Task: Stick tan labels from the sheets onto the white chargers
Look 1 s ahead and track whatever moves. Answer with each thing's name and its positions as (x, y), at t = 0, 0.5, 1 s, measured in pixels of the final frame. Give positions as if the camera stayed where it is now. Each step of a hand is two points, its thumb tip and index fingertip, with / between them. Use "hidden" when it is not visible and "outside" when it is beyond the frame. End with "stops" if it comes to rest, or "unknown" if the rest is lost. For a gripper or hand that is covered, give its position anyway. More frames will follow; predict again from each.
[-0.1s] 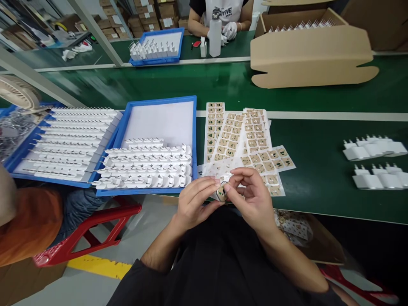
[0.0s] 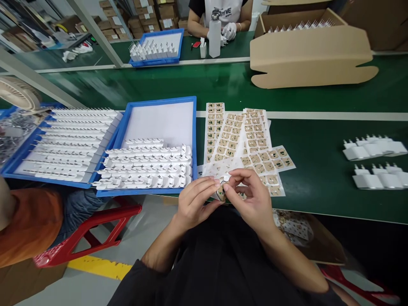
left hand: (222, 201)/(221, 186) (224, 201)/(219, 184) (229, 201)/(223, 196)
right hand: (226, 185)/(230, 174) (230, 190)/(227, 183) (225, 188)/(227, 188)

